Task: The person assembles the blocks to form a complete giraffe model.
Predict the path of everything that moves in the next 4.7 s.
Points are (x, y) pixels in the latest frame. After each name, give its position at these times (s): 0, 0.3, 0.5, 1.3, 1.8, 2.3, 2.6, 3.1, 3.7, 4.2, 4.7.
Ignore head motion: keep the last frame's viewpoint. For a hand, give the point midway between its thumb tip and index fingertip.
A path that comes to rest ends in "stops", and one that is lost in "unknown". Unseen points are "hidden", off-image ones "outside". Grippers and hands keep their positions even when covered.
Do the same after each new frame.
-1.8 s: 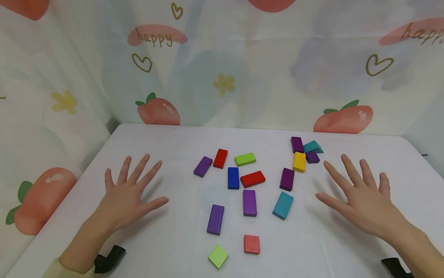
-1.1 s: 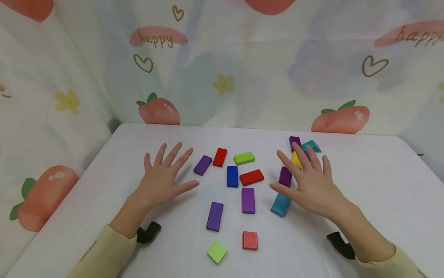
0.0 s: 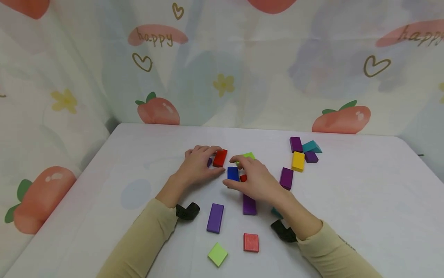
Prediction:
red rectangular block: (220, 158) (220, 158) (220, 158) (221, 157) (221, 158) (221, 160) (221, 163) (222, 169) (222, 174) (226, 174) (226, 177)
blue rectangular block: (233, 175) (233, 175) (233, 175) (233, 176) (231, 174) (226, 178) (223, 184) (222, 184) (221, 189) stops
left hand: (231, 159) (231, 159) (231, 159) (230, 159) (229, 160) (226, 161) (226, 164) (226, 169) (225, 174) (232, 184) (231, 188)
right hand: (235, 172) (237, 175) (237, 175) (237, 181) (238, 179) (240, 181) (238, 185) (237, 188) (237, 191) (243, 174) (251, 175)

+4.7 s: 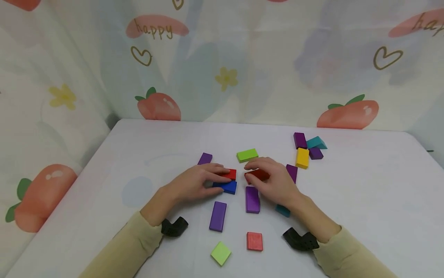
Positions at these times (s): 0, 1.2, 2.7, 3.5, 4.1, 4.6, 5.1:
bright purple rectangular block: (253, 200) (251, 201) (254, 187) (248, 191) stops
right hand: (254, 172) (261, 197) (268, 192) (265, 195) (264, 196) (264, 195) (268, 175)

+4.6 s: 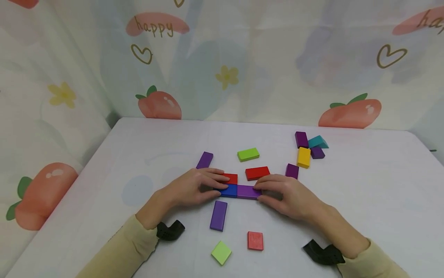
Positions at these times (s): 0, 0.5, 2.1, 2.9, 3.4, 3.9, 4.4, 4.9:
red rectangular block: (257, 173) (257, 173) (250, 180) stops
right hand: (265, 194) (269, 175) (264, 178) (262, 179) (260, 185) (259, 188) unknown

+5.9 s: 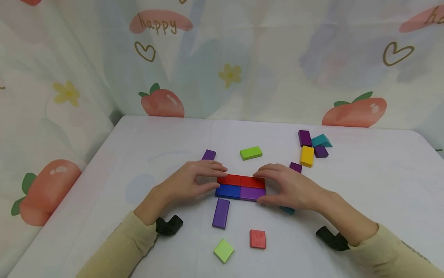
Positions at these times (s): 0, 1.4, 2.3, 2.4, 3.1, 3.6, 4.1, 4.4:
teal rectangular block: (287, 210) (287, 210) (287, 210) (287, 210) (287, 210) (291, 200) (277, 213) (273, 227)
left hand: (231, 182) (229, 194) stops
right hand: (263, 189) (266, 193) (266, 156) (265, 159) (281, 187) (294, 199) (281, 214) (275, 228)

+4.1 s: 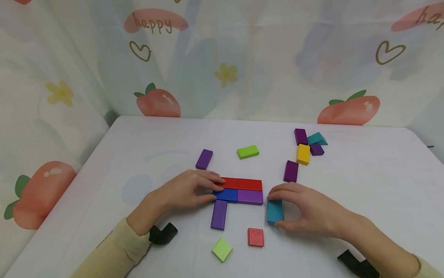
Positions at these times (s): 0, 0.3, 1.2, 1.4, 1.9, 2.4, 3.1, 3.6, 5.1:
teal rectangular block: (275, 211) (270, 224) (260, 222) (258, 219) stops
coral square block: (256, 237) (256, 237) (247, 238) stops
right hand: (278, 212) (272, 226) (266, 223) (266, 221) (266, 218) (267, 201) (258, 200) stops

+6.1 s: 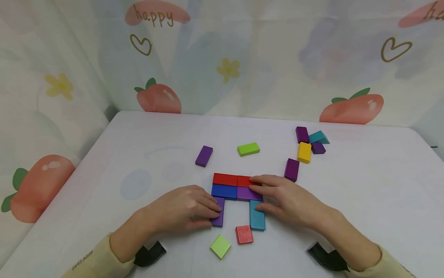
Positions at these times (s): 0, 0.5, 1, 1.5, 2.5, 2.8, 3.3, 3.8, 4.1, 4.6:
light green square block: (221, 246) (221, 246) (221, 246) (221, 246) (221, 246) (222, 247) (213, 248) (213, 237) (214, 234) (214, 233)
left hand: (225, 221) (224, 220) (232, 193) (232, 197) (230, 208) (231, 246) (222, 251) (220, 242) (221, 239) (222, 239)

